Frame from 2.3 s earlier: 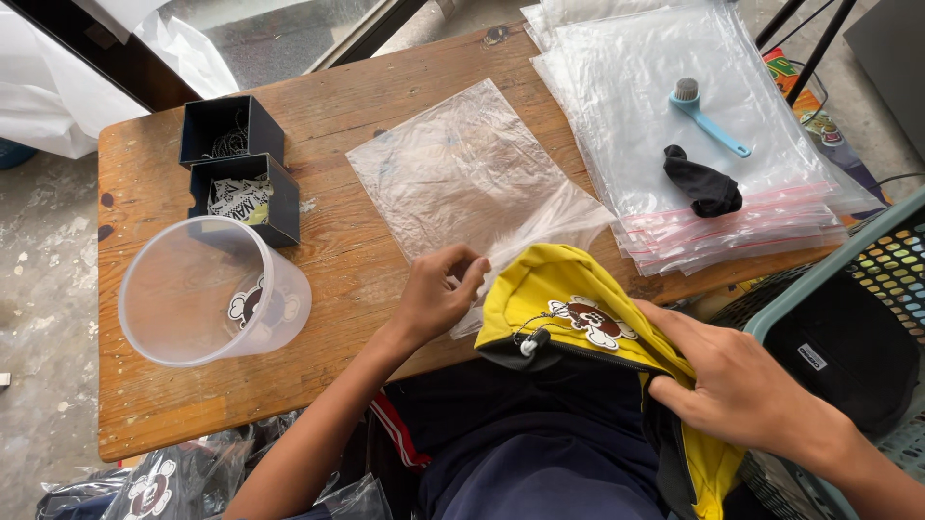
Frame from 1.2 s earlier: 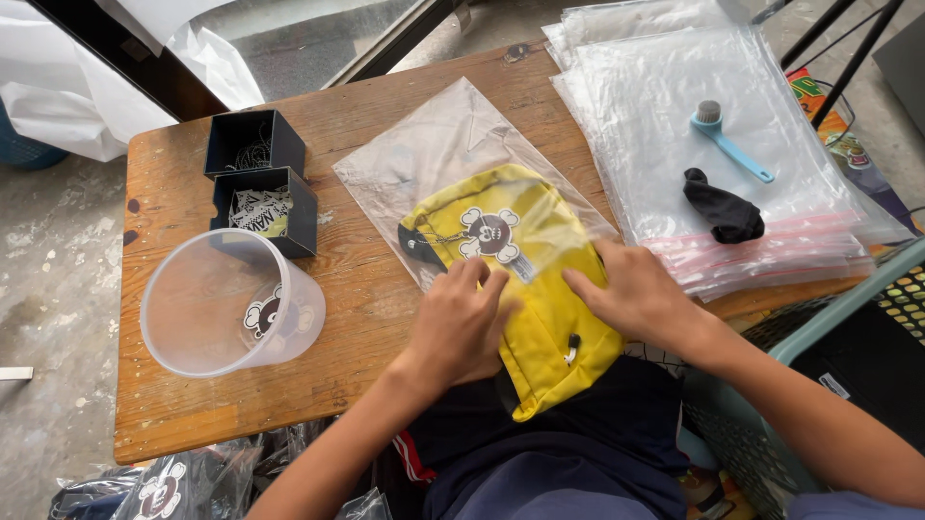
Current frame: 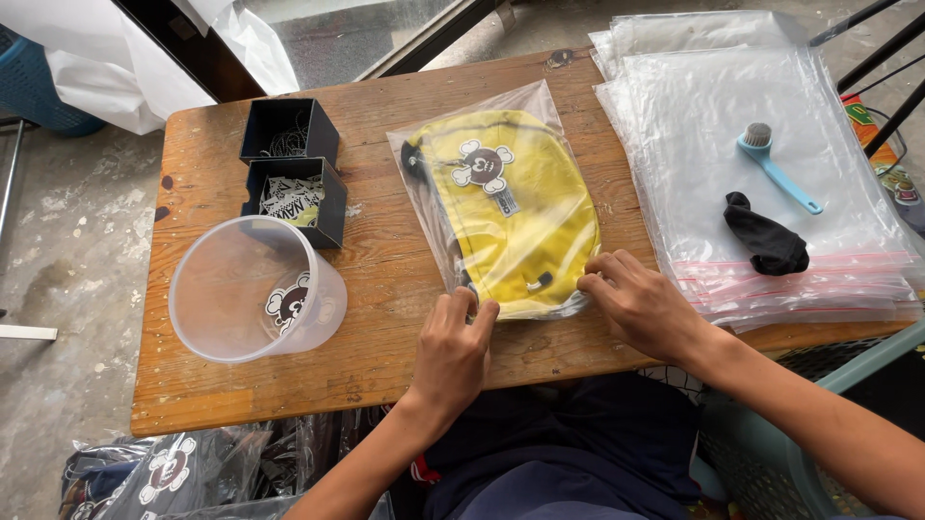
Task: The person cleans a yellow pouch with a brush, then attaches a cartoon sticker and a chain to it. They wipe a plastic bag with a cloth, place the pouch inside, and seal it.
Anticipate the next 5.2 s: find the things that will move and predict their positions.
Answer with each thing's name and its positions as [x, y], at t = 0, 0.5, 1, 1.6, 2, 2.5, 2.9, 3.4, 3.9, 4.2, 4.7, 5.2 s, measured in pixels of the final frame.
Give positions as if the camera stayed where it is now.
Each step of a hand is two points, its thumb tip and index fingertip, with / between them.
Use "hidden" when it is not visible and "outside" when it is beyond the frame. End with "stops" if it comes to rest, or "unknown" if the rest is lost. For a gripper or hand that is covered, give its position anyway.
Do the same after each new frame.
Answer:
clear plastic zip bag: [499, 202] [506, 217] stops
white NAWRI label sticker: hidden hidden hidden hidden hidden [537, 223] [538, 345] [487, 239] [496, 242] stops
left hand: [474, 327]/[490, 315] [452, 343]/[464, 316] [309, 300]/[287, 266] [227, 254]/[217, 218] [232, 258]/[208, 224] [509, 360]/[504, 307] [499, 297]/[501, 292] [507, 323]/[505, 314] [510, 329]/[508, 312] [507, 330]/[504, 313] stops
right hand: [601, 289]/[591, 292] [635, 295]/[617, 293] [457, 256]/[465, 238] [289, 208]/[290, 197] [264, 168]/[258, 171] [559, 253]/[549, 227] [565, 375]/[549, 350] [505, 324]/[493, 270] [648, 311]/[644, 309] [639, 304]/[638, 302] [631, 307]/[625, 310] [622, 308]/[619, 312]

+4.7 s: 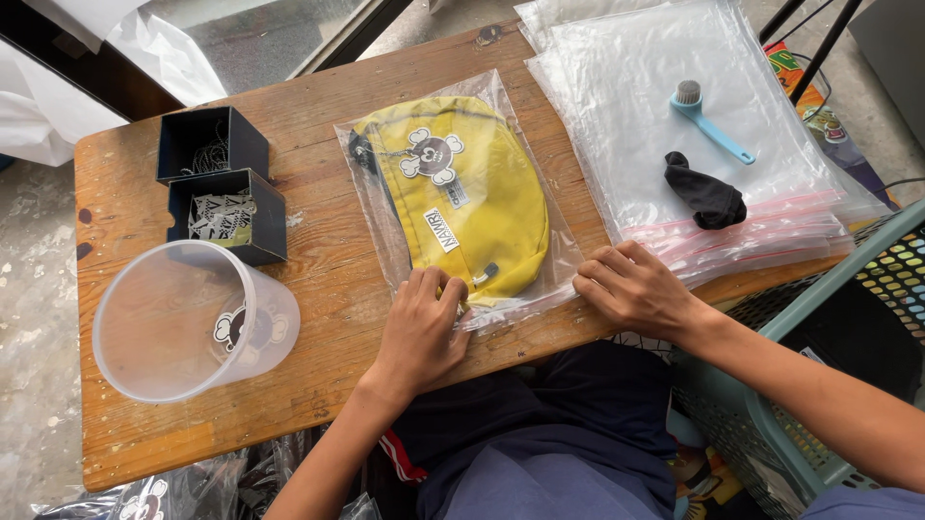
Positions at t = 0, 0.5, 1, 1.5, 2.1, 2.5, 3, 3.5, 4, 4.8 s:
left hand: [466, 317]/[460, 303] [466, 318]/[459, 300] [467, 319]/[461, 300] [464, 321]/[459, 299] [460, 323]/[459, 305] [416, 349]/[434, 308] [440, 346]/[442, 308] [445, 343]/[445, 311] [442, 340]/[445, 310] [424, 354]/[443, 313]
right hand: [586, 278]/[581, 282] [577, 281]/[576, 285] [566, 284]/[569, 287] [562, 288]/[564, 291] [550, 293]/[552, 298] [576, 288]/[577, 291] [560, 295]/[564, 294] [567, 289]/[569, 290] [577, 291]/[572, 291] [587, 284]/[588, 284]

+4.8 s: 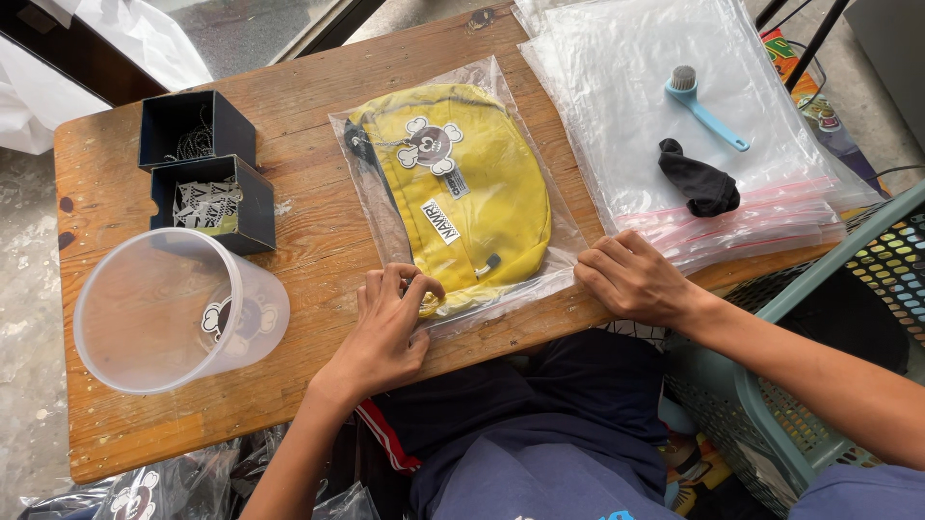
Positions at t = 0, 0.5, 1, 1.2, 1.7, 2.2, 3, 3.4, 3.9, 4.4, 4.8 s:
left hand: [417, 343]/[436, 302] [416, 341]/[437, 302] [418, 342]/[438, 301] [420, 341]/[440, 300] [418, 341]/[440, 301] [420, 341]/[441, 302] [426, 338]/[441, 301] [463, 324]/[460, 294] [462, 324]/[460, 293] [431, 334]/[441, 289] [424, 334]/[434, 288]
right hand: [580, 272]/[582, 272] [569, 274]/[577, 274] [570, 278]/[572, 280] [566, 278]/[570, 278] [561, 282]/[563, 284] [558, 280]/[559, 283] [555, 279]/[556, 284] [549, 284]/[553, 285] [544, 284]/[541, 284] [594, 263]/[598, 266] [601, 259]/[605, 265]

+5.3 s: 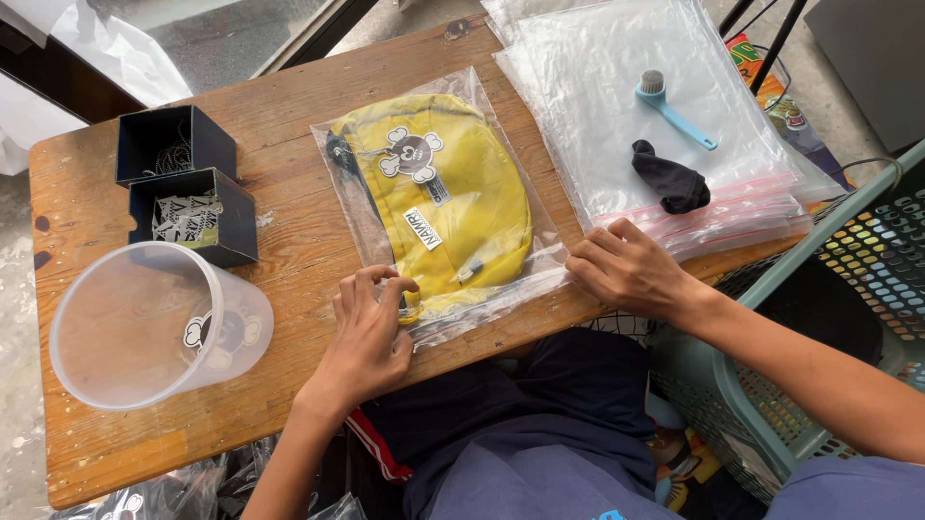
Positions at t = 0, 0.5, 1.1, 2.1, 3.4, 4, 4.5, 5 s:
right hand: [572, 263]/[577, 270] [566, 264]/[568, 272] [555, 270]/[562, 278] [548, 273]/[555, 278] [536, 274]/[548, 280] [534, 279]/[541, 285] [528, 281]/[534, 288] [525, 286]/[531, 291]

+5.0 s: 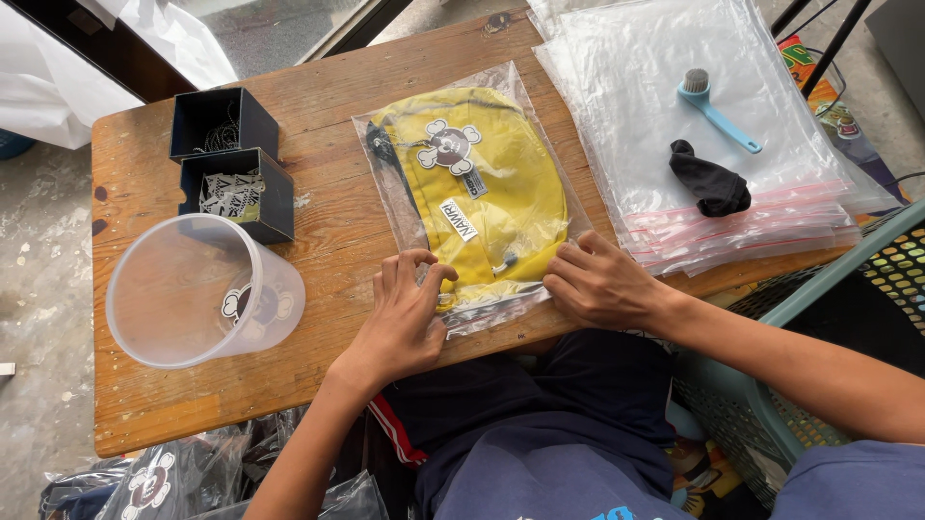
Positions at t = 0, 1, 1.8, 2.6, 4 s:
yellow pouch: [470, 192] [470, 194] [467, 192] [460, 202] [364, 428]
clear plastic zip bag: [473, 195] [473, 196] [470, 195] [466, 206] [370, 452]
white NAWRI label sticker: [458, 220] [458, 220] [458, 220] [458, 220] [349, 442]
left hand: [427, 330]/[449, 287] [447, 324]/[453, 288] [446, 323]/[453, 289] [432, 336]/[447, 307] outside
right hand: [554, 281]/[560, 286] [549, 285]/[553, 290] [536, 293]/[541, 294] [506, 242]/[516, 223] [383, 311]/[388, 303]

